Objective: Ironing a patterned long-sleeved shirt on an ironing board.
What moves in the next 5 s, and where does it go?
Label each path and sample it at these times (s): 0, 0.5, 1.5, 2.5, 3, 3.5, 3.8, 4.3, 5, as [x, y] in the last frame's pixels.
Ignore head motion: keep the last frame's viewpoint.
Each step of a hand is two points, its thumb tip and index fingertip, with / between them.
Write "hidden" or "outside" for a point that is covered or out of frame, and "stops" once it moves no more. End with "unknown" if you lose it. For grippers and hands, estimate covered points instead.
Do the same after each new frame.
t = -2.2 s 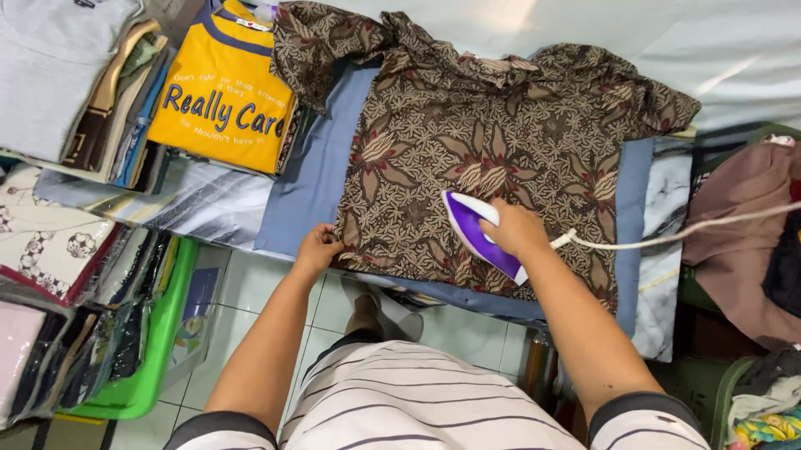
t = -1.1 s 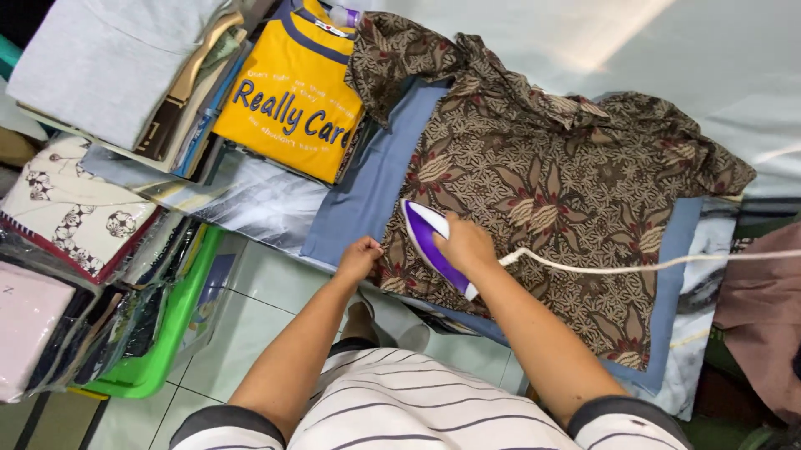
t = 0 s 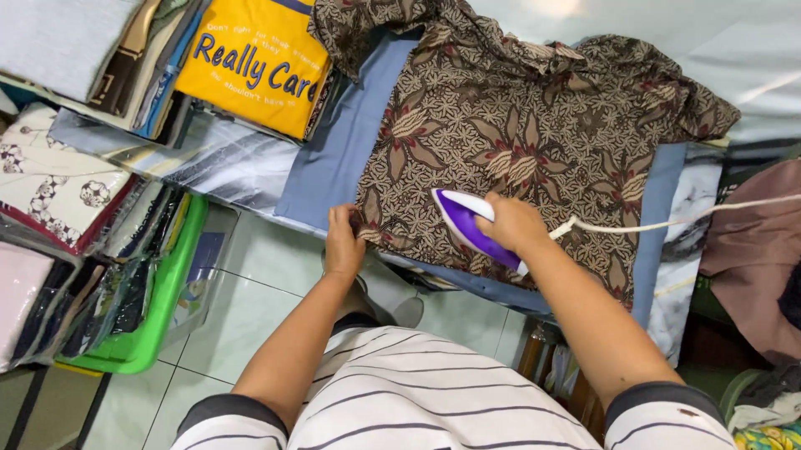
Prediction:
purple and white iron: [477, 229] [425, 234] [389, 194] [387, 173] [472, 107] [442, 192] [430, 231] [410, 254] [587, 255]
left hand: [358, 232]/[353, 208] [351, 239]/[352, 231] [356, 225]/[344, 213] [335, 167]/[336, 159] [359, 175]/[353, 171] [351, 213]/[345, 204] [343, 212]/[341, 204] [331, 206]/[327, 200] [477, 247]/[482, 236]
right hand: [478, 223]/[487, 207] [420, 227]/[434, 214] [395, 197]/[406, 179] [392, 180]/[408, 160] [472, 91]/[492, 83] [441, 196]/[453, 181] [430, 240]/[440, 223] [390, 268]/[402, 251] [592, 237]/[613, 242]

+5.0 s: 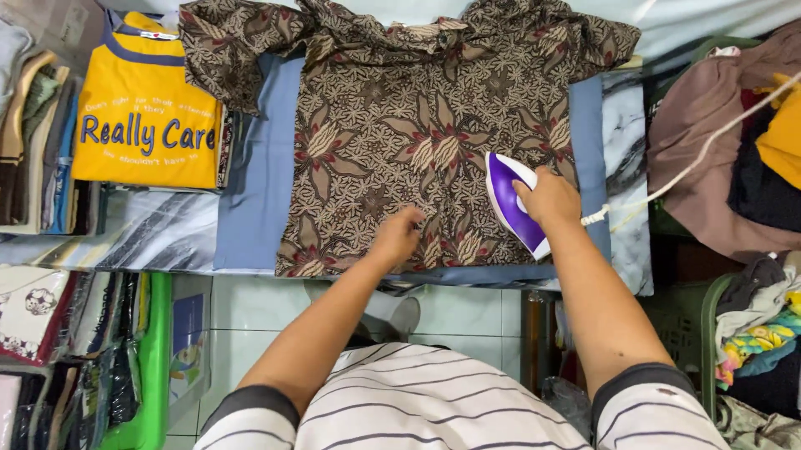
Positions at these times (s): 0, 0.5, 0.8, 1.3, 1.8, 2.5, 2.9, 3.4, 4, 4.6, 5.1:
purple and white iron: [517, 202] [507, 198] [485, 193] [451, 184] [500, 196] [478, 199] [484, 217] [439, 230] [511, 240] [498, 244] [530, 230]
left hand: [416, 229]/[418, 217] [447, 236]/[447, 219] [451, 237]/[434, 221] [446, 240]/[437, 226] [445, 194]/[427, 182] [445, 243]/[430, 231] [443, 245]/[430, 238] [376, 219]/[367, 217] [380, 269]/[346, 205] [367, 275]/[345, 207] [367, 275]/[345, 207]
right hand: [514, 185]/[537, 183] [504, 186]/[522, 178] [481, 184]/[494, 173] [448, 176]/[462, 163] [498, 182]/[517, 177] [478, 197]/[487, 183] [483, 214]/[497, 202] [440, 233]/[450, 217] [510, 240]/[520, 221] [501, 247]/[513, 229] [532, 217]/[553, 215]

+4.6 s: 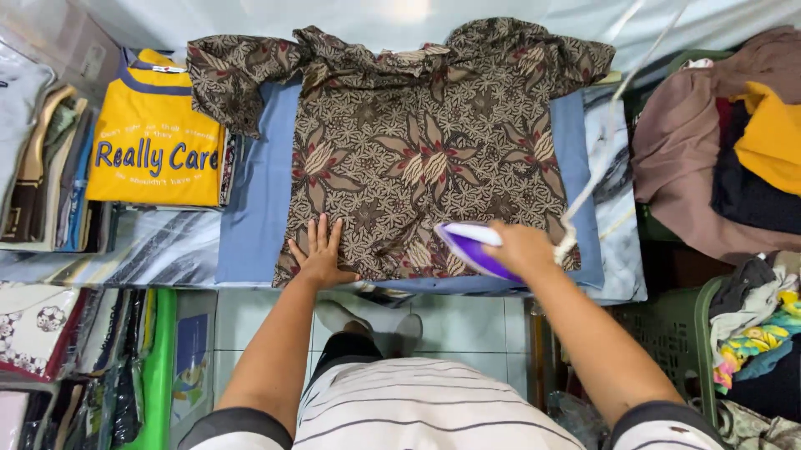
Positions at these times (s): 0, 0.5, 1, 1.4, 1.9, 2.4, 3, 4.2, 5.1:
purple and white iron: [481, 249] [511, 235] [512, 233] [512, 232] [512, 232] [512, 230] [509, 230] [507, 229] [445, 248]
left hand: [358, 283]/[337, 219] [358, 283]/[337, 218] [358, 282]/[337, 217] [403, 269]/[401, 229] [437, 288]/[441, 260] [409, 283]/[414, 260] [434, 266]/[439, 260] [431, 273]/[434, 245] [295, 267]/[275, 258]
right hand: [483, 251]/[495, 235] [512, 222]/[532, 221] [512, 221]/[532, 220] [512, 222]/[532, 218] [512, 220]/[532, 219] [512, 219]/[531, 216] [509, 219]/[530, 214] [509, 217]/[528, 210] [442, 245]/[457, 233]

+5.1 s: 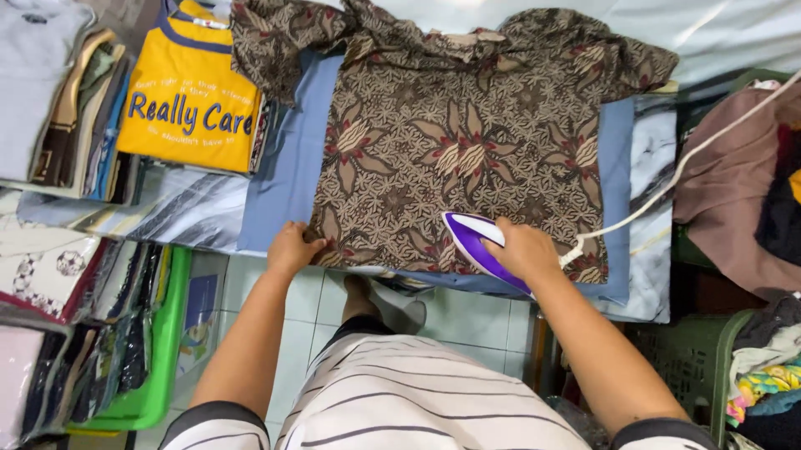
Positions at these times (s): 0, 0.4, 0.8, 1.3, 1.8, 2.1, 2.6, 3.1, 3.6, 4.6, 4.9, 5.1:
purple and white iron: [486, 247] [426, 250] [375, 245] [376, 228] [363, 139] [361, 104] [363, 177] [339, 200] [392, 87] [451, 112] [423, 163] [415, 173]
left hand: [325, 242]/[305, 230] [311, 245]/[306, 241] [304, 247]/[295, 240] [308, 208]/[299, 198] [345, 193]/[337, 189] [346, 210]/[341, 195] [333, 227]/[323, 204] [300, 211]/[293, 197] [356, 206]/[349, 168] [374, 130]/[370, 96] [371, 125]/[369, 91] [373, 88]/[360, 72]
right hand: [483, 244]/[500, 233] [423, 256]/[439, 240] [365, 258]/[379, 240] [380, 228]/[396, 217] [362, 126]/[375, 114] [353, 81]/[366, 65] [356, 168]/[369, 152] [339, 194]/[351, 180] [390, 64]/[409, 54] [458, 92]/[478, 98] [425, 150]/[444, 145] [418, 161]/[437, 162]

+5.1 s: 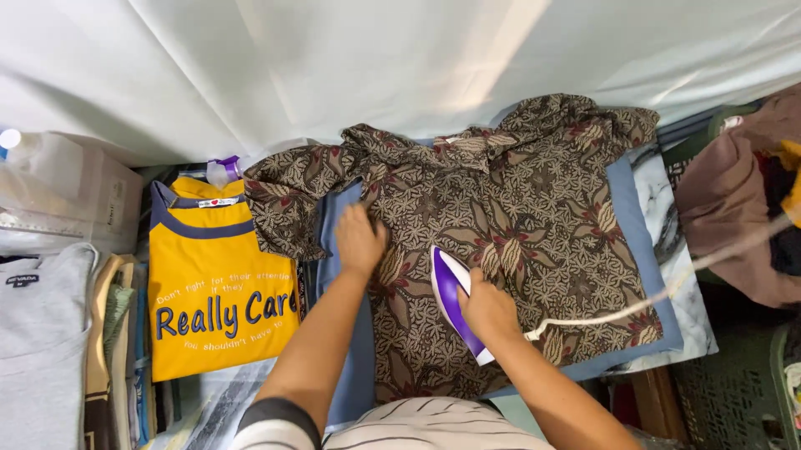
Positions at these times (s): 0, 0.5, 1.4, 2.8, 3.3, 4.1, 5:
purple and white iron: [459, 301] [423, 241] [397, 256] [445, 239] [497, 340] [530, 199] [585, 213]
left hand: [381, 224]/[361, 210] [350, 165]/[340, 166] [346, 260]/[339, 257] [374, 262]/[368, 234] [374, 263]/[368, 235] [433, 277]/[410, 249] [429, 274]/[407, 246]
right hand: [459, 290]/[476, 283] [428, 247]/[432, 226] [391, 261]/[399, 239] [437, 223]/[455, 215] [482, 320]/[493, 311] [527, 183]/[540, 176] [582, 194]/[597, 189]

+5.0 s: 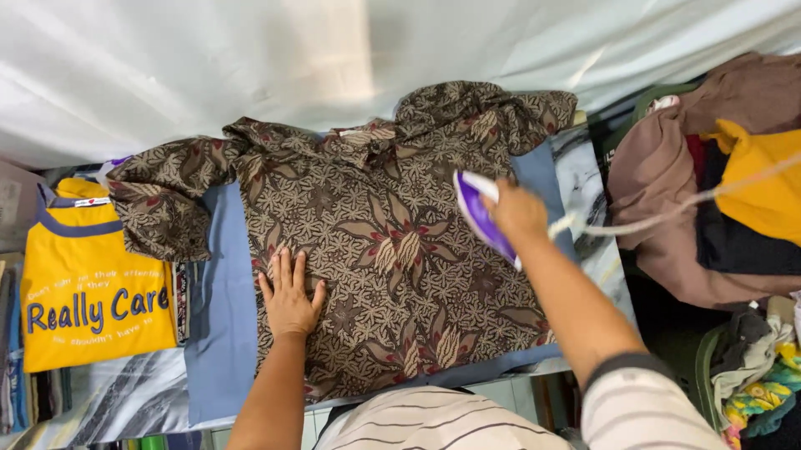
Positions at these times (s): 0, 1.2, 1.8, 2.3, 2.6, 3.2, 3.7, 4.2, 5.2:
purple and white iron: [486, 217] [422, 313] [503, 229] [562, 201] [594, 168] [591, 186] stops
brown floral batik shirt: [396, 247] [396, 247] [396, 247] [396, 247] [396, 247] [396, 247] [382, 254] [382, 268] [391, 275]
left hand: [322, 282]/[299, 253] [318, 280]/[296, 250] [317, 279]/[296, 252] [312, 280]/[291, 257] [311, 282]/[288, 261] [294, 288]/[269, 266] [256, 311]/[237, 307] [271, 356]/[252, 346] [263, 353]/[257, 347]
right hand: [479, 197]/[499, 192] [412, 324]/[419, 294] [496, 209]/[517, 205] [563, 204]/[583, 197] [596, 178]/[612, 183] [578, 222]/[595, 221] [513, 244]/[520, 233] [509, 296]/[522, 284] [513, 297]/[524, 291]

